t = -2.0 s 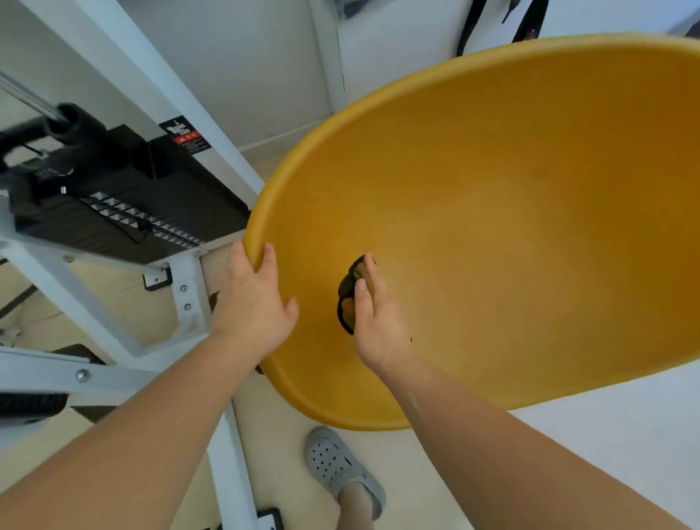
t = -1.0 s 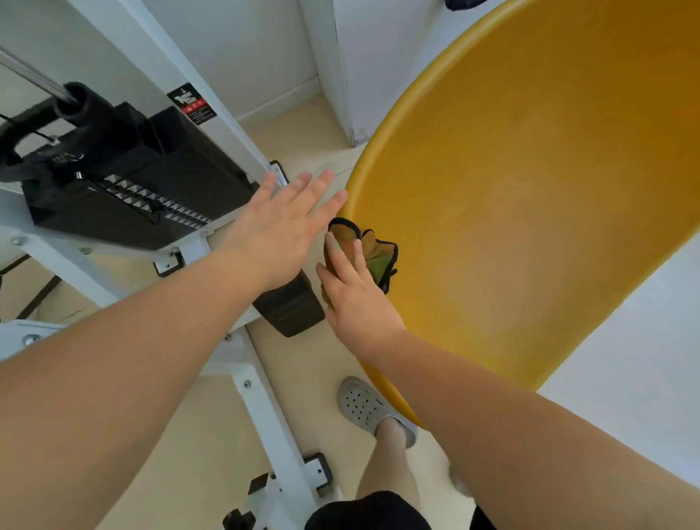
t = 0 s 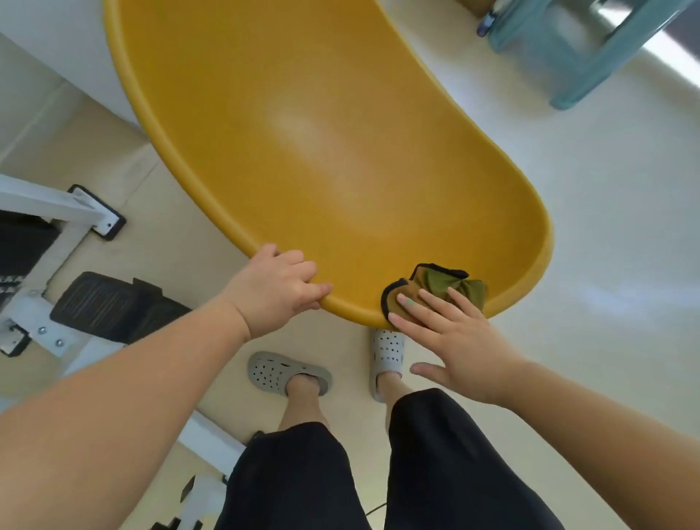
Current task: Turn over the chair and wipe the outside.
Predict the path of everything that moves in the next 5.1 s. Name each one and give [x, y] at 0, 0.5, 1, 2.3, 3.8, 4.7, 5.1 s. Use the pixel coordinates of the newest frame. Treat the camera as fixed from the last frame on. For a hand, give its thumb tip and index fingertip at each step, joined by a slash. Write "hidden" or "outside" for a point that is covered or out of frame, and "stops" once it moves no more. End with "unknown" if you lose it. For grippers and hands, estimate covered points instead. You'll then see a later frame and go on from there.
yellow plastic chair: [328, 153] [374, 181] [370, 183] [167, 66] outside outside outside
green-brown rag with black trim: [434, 292] [552, 278] [459, 307] [329, 56] outside outside outside
left hand: [317, 299]/[321, 287] [479, 334]/[461, 315] [281, 296]/[262, 274] [210, 184]/[188, 197] outside outside outside
right hand: [411, 359]/[392, 313] [498, 310]/[498, 294] [383, 316]/[389, 304] [287, 125]/[289, 117] outside outside outside

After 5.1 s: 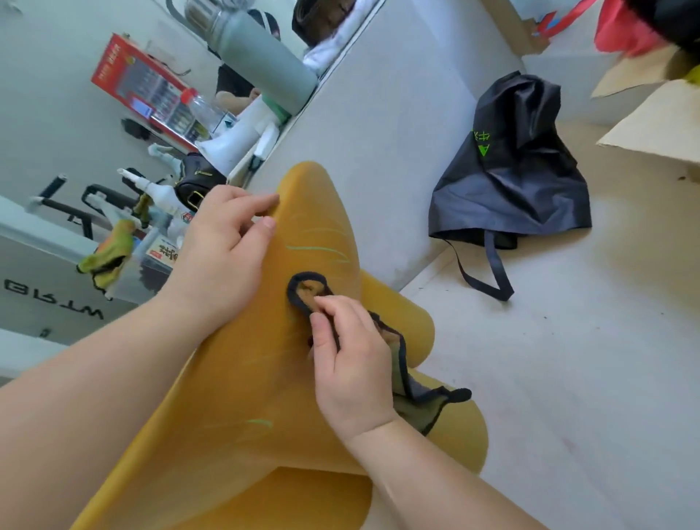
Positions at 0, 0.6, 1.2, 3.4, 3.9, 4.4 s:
yellow plastic chair: [279, 377] [280, 348] [279, 338] hidden hidden [297, 308]
green-brown rag with black trim: [388, 355] [368, 308] [364, 315] [384, 265] [372, 241] [364, 243]
right hand: [323, 309]/[316, 300] [307, 304]/[330, 250] [296, 315]/[316, 258] [358, 209]/[355, 204] [343, 197]/[343, 182] [325, 185]/[317, 169]

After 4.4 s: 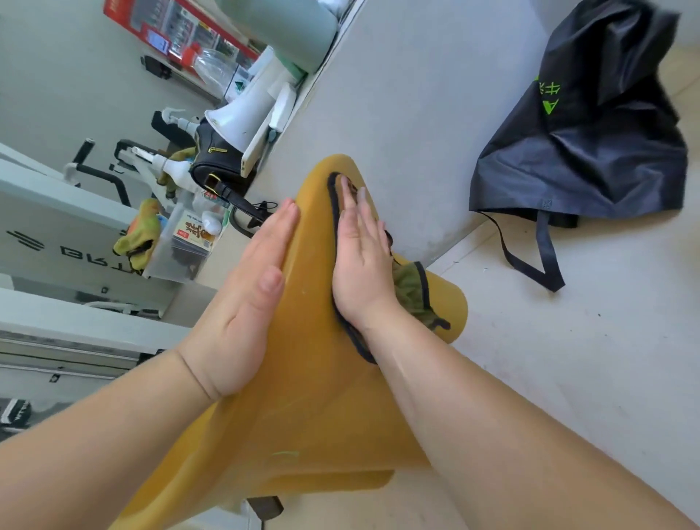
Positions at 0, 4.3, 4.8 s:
yellow plastic chair: [312, 366] [278, 484] [282, 528]
green-brown rag with black trim: [388, 279] [408, 435] [432, 455]
left hand: [270, 218]/[284, 202] [213, 404]/[250, 318] [213, 403]/[274, 292]
right hand: [341, 218]/[334, 183] [351, 423]/[364, 355] [372, 425]/[389, 354]

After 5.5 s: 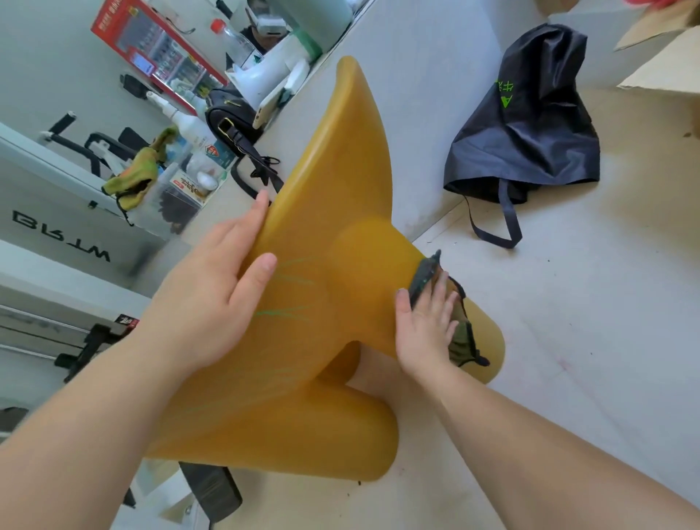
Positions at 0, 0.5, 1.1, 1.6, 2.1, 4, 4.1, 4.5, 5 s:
yellow plastic chair: [312, 306] [313, 316] [333, 290] [334, 295] [344, 289] [352, 281] [355, 283] [349, 296] [341, 293]
green-brown rag with black trim: [451, 317] [423, 257] [438, 228] [414, 217] [420, 137] hidden [449, 288] [418, 301] [418, 331]
left hand: [269, 251]/[264, 185] [291, 201]/[301, 147] [310, 162]/[326, 116] [345, 109]/[351, 70] [335, 79]/[351, 113] [347, 125]/[357, 95] [359, 113]/[358, 90] [348, 126]/[353, 101] [314, 127]/[344, 123]
right hand: [403, 287]/[432, 267] [372, 237]/[389, 196] [381, 191]/[393, 166] [364, 203]/[378, 154] [356, 78]/[339, 64] unknown

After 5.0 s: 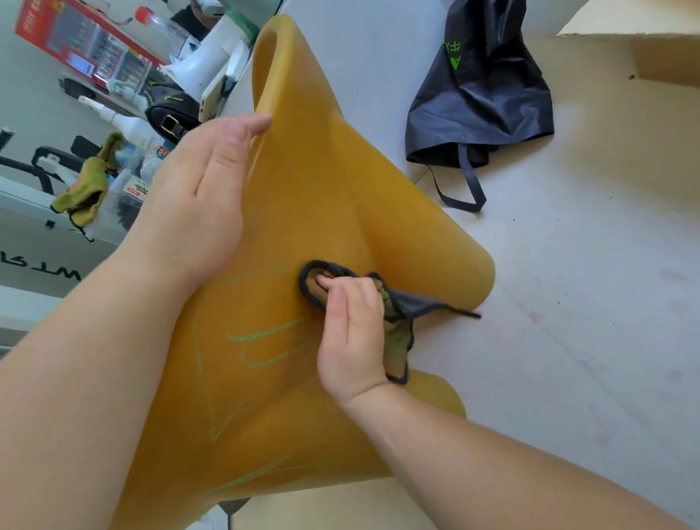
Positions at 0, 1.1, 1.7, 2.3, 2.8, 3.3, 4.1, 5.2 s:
yellow plastic chair: [290, 284] [297, 279] [281, 285] [291, 282] [290, 252] [254, 300] [257, 338] [226, 373]
green-brown rag with black trim: [377, 309] [359, 288] [341, 262] [358, 304] [365, 323] [340, 318] [343, 328] [337, 378]
left hand: [226, 120]/[265, 110] [233, 117]/[259, 102] [232, 122]/[255, 101] [232, 127]/[259, 107] [224, 195]/[236, 148] [206, 276]/[210, 204] [194, 330]/[195, 241] [90, 304]/[190, 266]
right hand: [337, 281]/[318, 276] [349, 252]/[378, 242] [324, 232]/[339, 211] [338, 262]/[362, 256] [341, 275]/[369, 261] [299, 277]/[335, 238] [344, 297]/[367, 282] [289, 325]/[319, 290]

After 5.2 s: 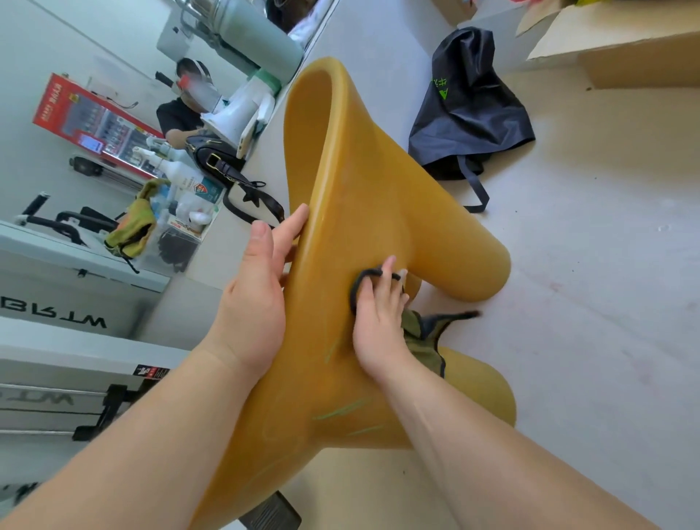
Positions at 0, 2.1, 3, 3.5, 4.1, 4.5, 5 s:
yellow plastic chair: [345, 284] [339, 268] [350, 264] [342, 303] [339, 318] [354, 306] [322, 372]
green-brown rag with black trim: [407, 322] [385, 335] [410, 273] [458, 369] [461, 395] [461, 399] [416, 401]
left hand: [260, 221]/[309, 208] [280, 232]/[308, 214] [308, 235]/[307, 202] [313, 238]/[306, 202] [321, 244]/[307, 194] [313, 364]/[278, 277] [278, 387]/[274, 329]
right hand: [365, 275]/[379, 255] [322, 294]/[361, 249] [354, 241]/[380, 207] [403, 330]/[414, 310] [422, 358]/[434, 332] [407, 345]/[425, 328] [356, 362]/[374, 321]

